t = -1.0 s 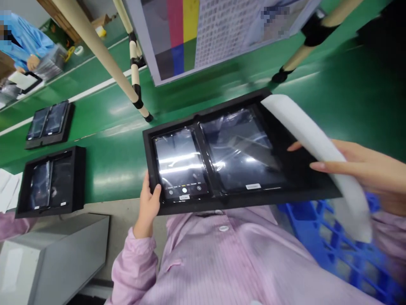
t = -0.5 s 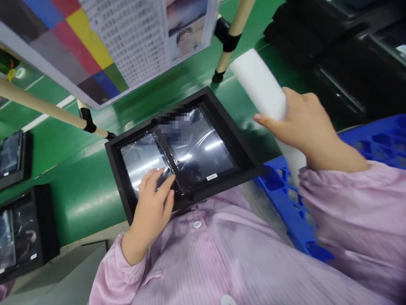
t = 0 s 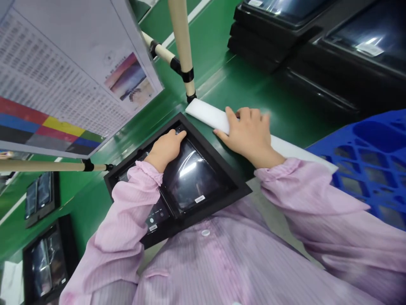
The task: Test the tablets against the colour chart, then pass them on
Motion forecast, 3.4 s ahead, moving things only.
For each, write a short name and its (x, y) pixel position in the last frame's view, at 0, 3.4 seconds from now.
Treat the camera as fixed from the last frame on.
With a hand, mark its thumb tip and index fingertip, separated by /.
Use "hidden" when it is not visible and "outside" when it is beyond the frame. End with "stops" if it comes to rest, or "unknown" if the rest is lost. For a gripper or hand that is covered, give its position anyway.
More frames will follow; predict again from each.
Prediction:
white foam strip: (260, 140) (188, 165)
left hand: (175, 141)/(184, 134) (146, 232)/(152, 225)
right hand: (215, 130)/(228, 109) (198, 168)/(195, 163)

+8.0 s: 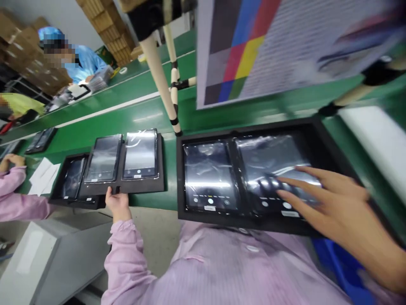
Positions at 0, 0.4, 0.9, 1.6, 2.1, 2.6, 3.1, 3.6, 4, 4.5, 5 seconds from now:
black tablet: (209, 175) (209, 175) (209, 176) (285, 146) (298, 141) (297, 140) (266, 126) (266, 123) (267, 123) (276, 142) (275, 187)
left hand: (109, 183)/(114, 179) (147, 202)/(139, 195) (189, 197)/(182, 181) (282, 220)/(214, 179) (290, 220)/(215, 185) (293, 220)/(212, 184) (260, 192)/(201, 167) (259, 190)/(202, 164) (261, 190)/(202, 163) (222, 195)/(200, 162) (203, 186)/(191, 162)
right hand: (275, 196)/(269, 186) (225, 183)/(232, 181) (214, 188)/(231, 157) outside/(300, 156) outside/(312, 164) outside/(313, 158) (344, 140)/(281, 146) (345, 139)/(284, 143) (348, 139)/(278, 140) outside/(283, 152) outside

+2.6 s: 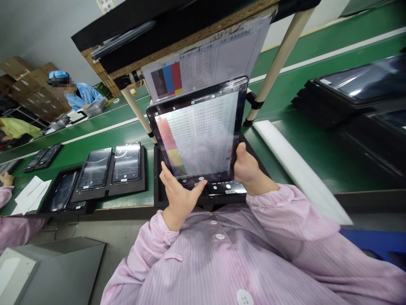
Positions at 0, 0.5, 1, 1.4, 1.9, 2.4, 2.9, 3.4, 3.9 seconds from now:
black tablet: (200, 136) (193, 132) (194, 130) (194, 130) (194, 138) (193, 159) (178, 171) (178, 169) (178, 165)
left hand: (204, 178)/(161, 162) (197, 171)/(159, 156) (197, 170)/(161, 155) (198, 170)/(161, 155) (168, 169)/(160, 155) (160, 168)/(157, 157) (155, 173)/(154, 167) (160, 170)/(159, 164) (175, 177)/(178, 171)
right hand: (239, 140)/(208, 144) (221, 135)/(201, 141) (224, 135)/(203, 140) (223, 134)/(202, 139) (227, 140)/(202, 144) (220, 144)/(219, 113) (238, 156)/(236, 154) (238, 166)/(242, 172) unknown

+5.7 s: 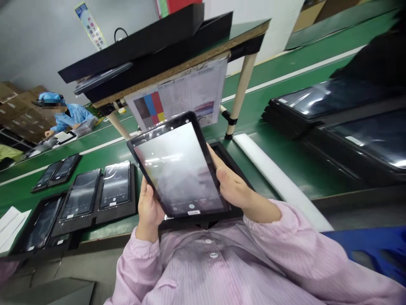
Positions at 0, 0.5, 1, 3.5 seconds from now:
black tablet: (179, 169) (210, 174) (215, 178) (212, 180)
left hand: (150, 182)/(145, 169) (178, 176)/(176, 169) (198, 181)/(186, 168) (84, 213)/(91, 207)
right hand: (217, 164)/(198, 143) (238, 143)/(222, 133) (227, 154)/(225, 146) unknown

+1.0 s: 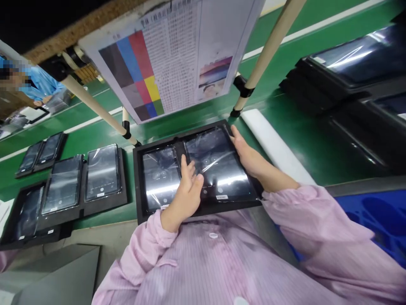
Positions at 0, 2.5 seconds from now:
left hand: (198, 173)/(182, 155) (69, 206)/(76, 198)

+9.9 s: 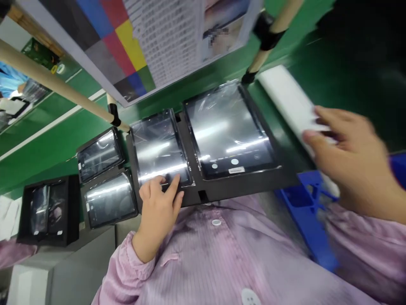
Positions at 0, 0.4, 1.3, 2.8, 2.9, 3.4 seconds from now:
white foam strip: (297, 114) (323, 135) stops
flat black tray: (197, 157) (190, 158) (230, 268) stops
black tablet: (160, 152) (156, 151) (153, 167) (163, 143) (164, 156) (178, 176)
left hand: (176, 192)/(176, 177) (149, 184)/(120, 162) (123, 207)/(118, 181) (128, 205)/(116, 173) (124, 197)/(115, 171) (135, 197)/(126, 176)
right hand: (291, 136)/(299, 113) (256, 152)/(263, 123) (209, 183)/(197, 143) (260, 160)/(197, 139) (278, 178)/(216, 118) (247, 173)/(250, 62)

